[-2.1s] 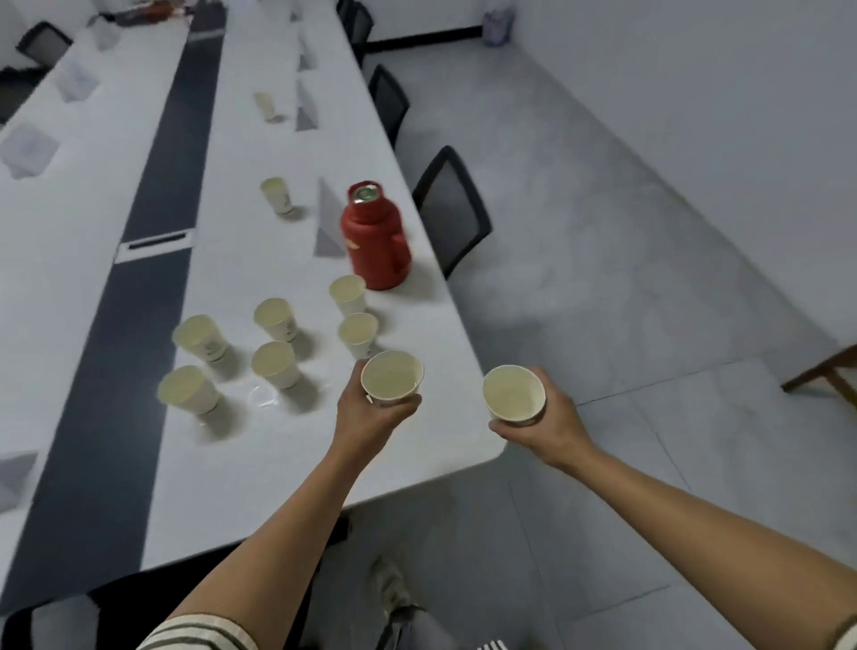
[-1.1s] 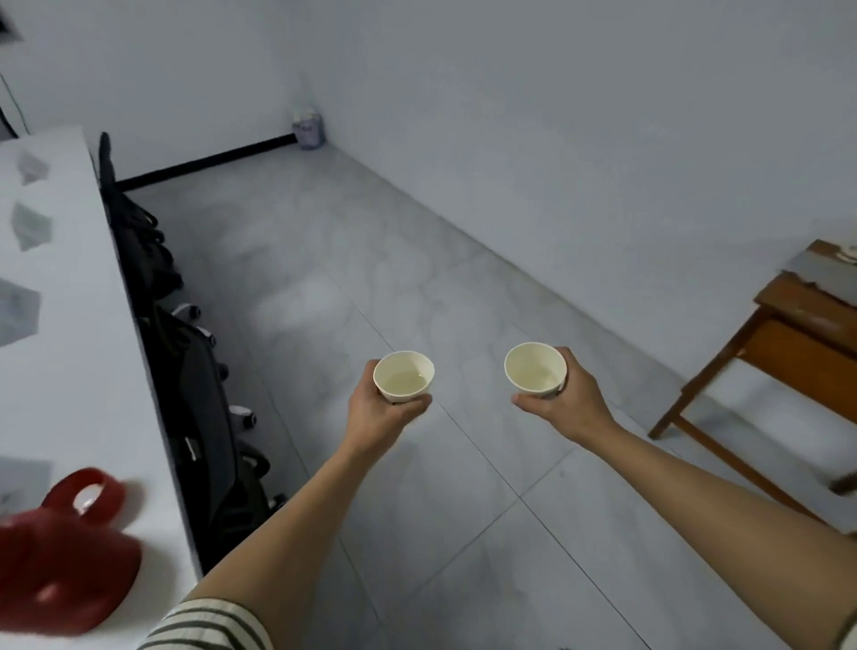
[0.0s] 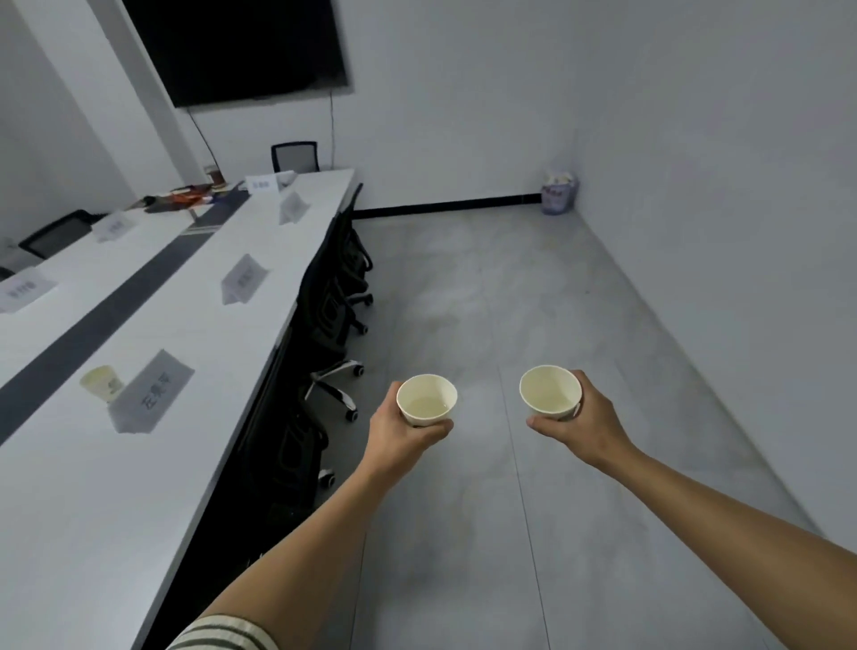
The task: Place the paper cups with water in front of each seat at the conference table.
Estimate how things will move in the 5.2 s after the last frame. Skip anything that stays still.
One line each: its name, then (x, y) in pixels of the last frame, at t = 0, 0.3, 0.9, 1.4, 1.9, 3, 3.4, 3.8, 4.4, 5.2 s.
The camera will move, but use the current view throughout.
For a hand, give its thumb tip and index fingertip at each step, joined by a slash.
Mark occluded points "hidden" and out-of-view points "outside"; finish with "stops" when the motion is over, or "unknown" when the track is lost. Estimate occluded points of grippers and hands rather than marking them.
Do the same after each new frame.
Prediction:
paper cup with water: (427, 402) (423, 303) (419, 228) (367, 191) (308, 185) (214, 260) (217, 265) stops
paper cup with water: (550, 394) (518, 294) (477, 208) (414, 180) (346, 171) (257, 211) (252, 212) (244, 190) (255, 210) (257, 198)
left hand: (450, 426)/(427, 394) (442, 314)/(424, 295) (437, 227)/(420, 218) (381, 189)/(367, 182) (322, 180)/(305, 177) (224, 249)/(206, 253) (226, 252)/(203, 259) (243, 226)/(233, 231) (270, 239)/(257, 247) (272, 233)/(264, 242)
right hand: (528, 424)/(551, 387) (501, 316)/(517, 289) (470, 222)/(476, 207) (409, 191)/(412, 179) (346, 180)/(344, 171) (259, 217)/(254, 211) (255, 218)/(249, 212) (246, 198)/(243, 190) (258, 214)/(250, 209) (258, 200)/(247, 198)

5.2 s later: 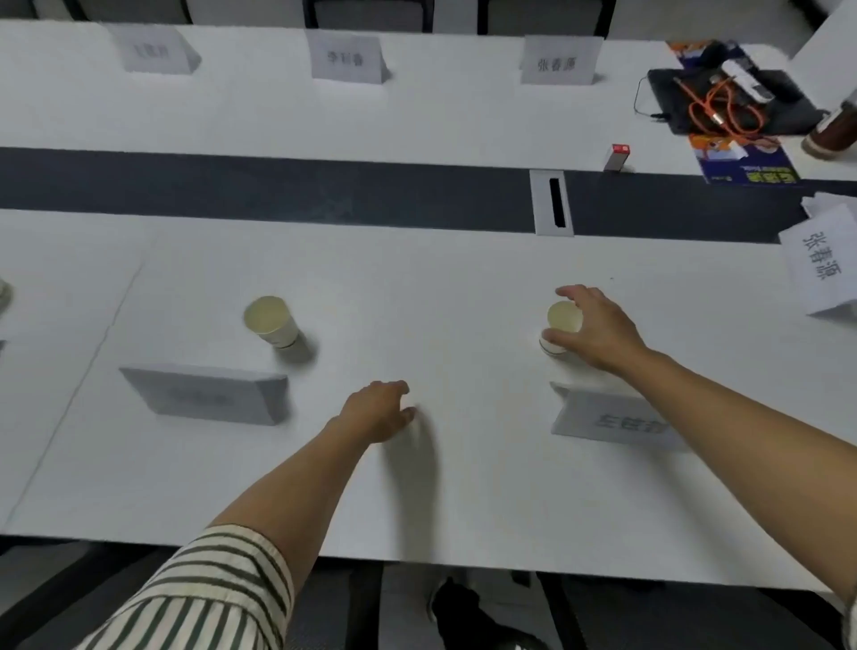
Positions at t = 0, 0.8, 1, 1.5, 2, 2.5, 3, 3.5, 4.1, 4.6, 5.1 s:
left hand: (412, 406)/(404, 386) outside outside unknown
right hand: (543, 333)/(558, 294) outside outside outside outside outside outside outside outside outside outside

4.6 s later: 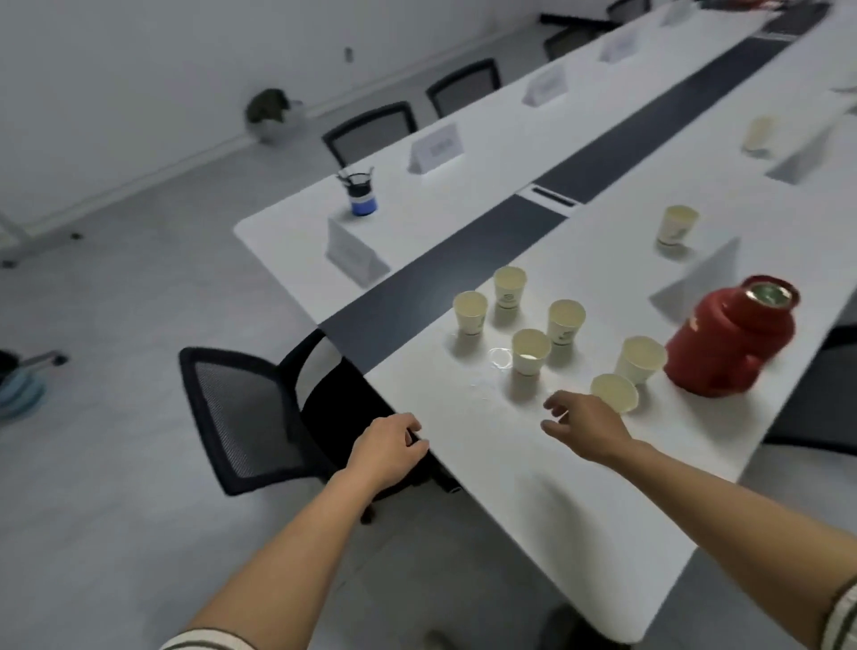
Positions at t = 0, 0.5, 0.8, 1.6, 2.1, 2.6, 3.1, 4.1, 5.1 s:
paper cup with water: (530, 351) (530, 351) (530, 351) (546, 342) (697, 403) outside outside outside outside
paper cup with water: (613, 394) (613, 394) (613, 398) (640, 408) outside outside outside outside outside
left hand: (426, 438)/(418, 427) (502, 393)/(487, 371) (522, 379)/(507, 347) (549, 361)/(549, 336) (690, 438)/(705, 401) outside outside outside outside
right hand: (543, 424)/(545, 410) (609, 432)/(642, 412) (588, 409)/(621, 384) (604, 402)/(651, 396) (794, 541)/outside outside outside outside outside

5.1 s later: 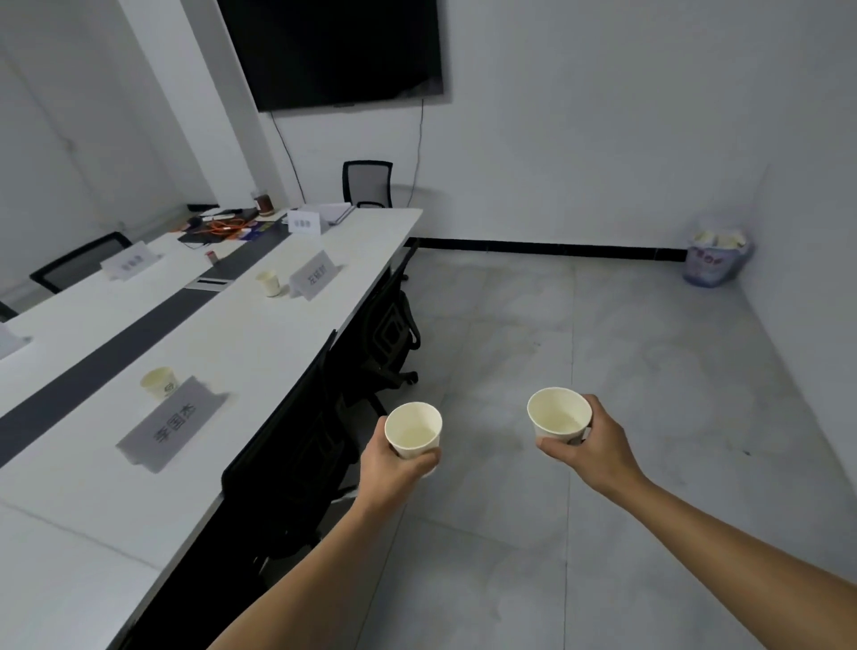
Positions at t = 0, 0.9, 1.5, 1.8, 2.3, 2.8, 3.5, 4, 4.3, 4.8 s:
paper cup with water: (414, 432) (431, 218) (433, 172) (415, 169) (390, 163) (377, 169) (351, 182) (324, 193) (296, 186) (240, 200)
paper cup with water: (558, 415) (507, 225) (484, 175) (456, 166) (414, 159) (375, 167) (305, 189) (294, 236) stops
left hand: (438, 457)/(416, 424) (444, 228)/(431, 225) (443, 180)/(431, 179) (424, 176)/(412, 175) (399, 169)/(387, 170) (383, 174)/(373, 178) (354, 187)/(349, 192) (326, 197)/(323, 202) (299, 192)/(294, 195) (246, 206)/(236, 207)
right hand: (537, 444)/(561, 407) (494, 231)/(506, 216) (478, 178)/(483, 168) (451, 169)/(455, 160) (415, 159)/(413, 153) (382, 165)/(373, 160) (318, 186)/(302, 182) (304, 228)/(288, 228) (296, 212)/(275, 226) (269, 231)/(260, 237)

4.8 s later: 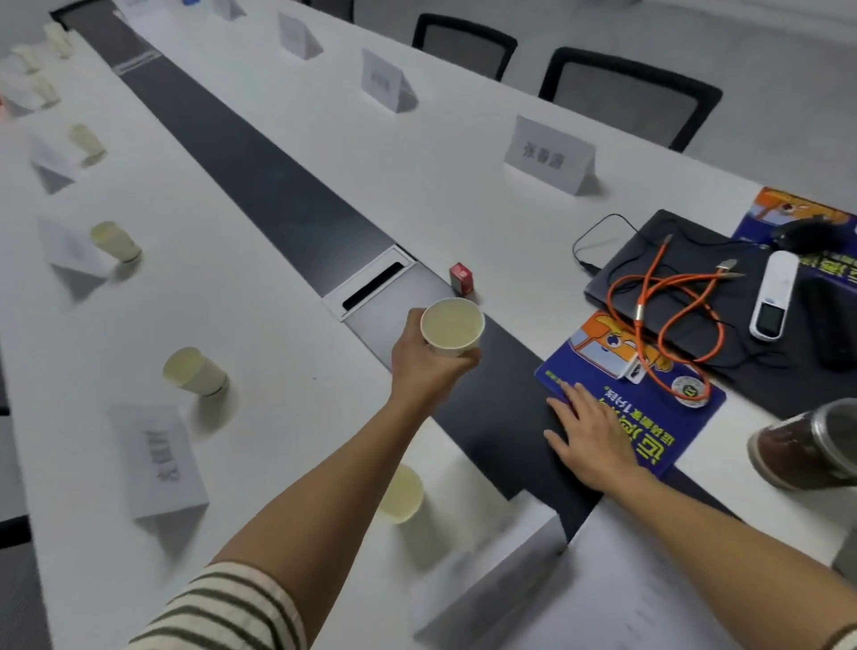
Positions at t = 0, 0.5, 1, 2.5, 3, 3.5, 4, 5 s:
paper cup with water: (451, 328) (511, 288) (510, 293) hidden hidden hidden hidden hidden
left hand: (483, 352)/(446, 316) (529, 308)/(499, 286) (502, 330)/(481, 314) unknown
right hand: (548, 426)/(554, 397) (551, 436)/(556, 403) (551, 438)/(556, 406) outside outside outside outside outside

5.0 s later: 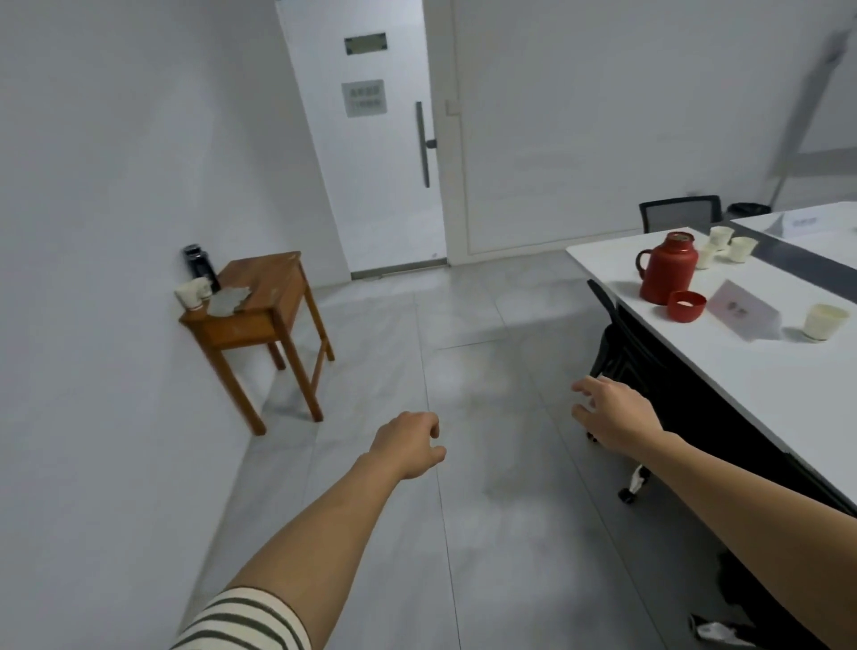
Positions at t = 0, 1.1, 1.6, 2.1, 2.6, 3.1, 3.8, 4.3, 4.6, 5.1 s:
paper cup with water: (720, 237) (720, 237) (720, 237) (720, 237) (720, 237) (720, 237) (720, 237) (720, 237) (720, 237) (695, 200)
paper cup with water: (704, 255) (704, 255) (704, 255) (704, 255) (704, 255) (704, 255) (704, 255) (702, 255) (705, 254) (685, 211)
left hand: (444, 449)/(435, 435) (443, 229)/(440, 228) (489, 197)/(488, 198) (534, 184)/(535, 184) (589, 182)/(591, 183) (639, 192)/(642, 193) (699, 225)/(722, 227) (707, 230)/(726, 235) (707, 233)/(724, 232) (682, 198)/(697, 193)
right hand: (572, 406)/(573, 387) (504, 223)/(508, 220) (542, 196)/(547, 195) (582, 188)/(588, 188) (624, 199)/(632, 201) (654, 222)/(662, 228) (686, 237)/(690, 244) (702, 247)/(699, 258) (708, 248)/(706, 255) (683, 209)/(688, 210)

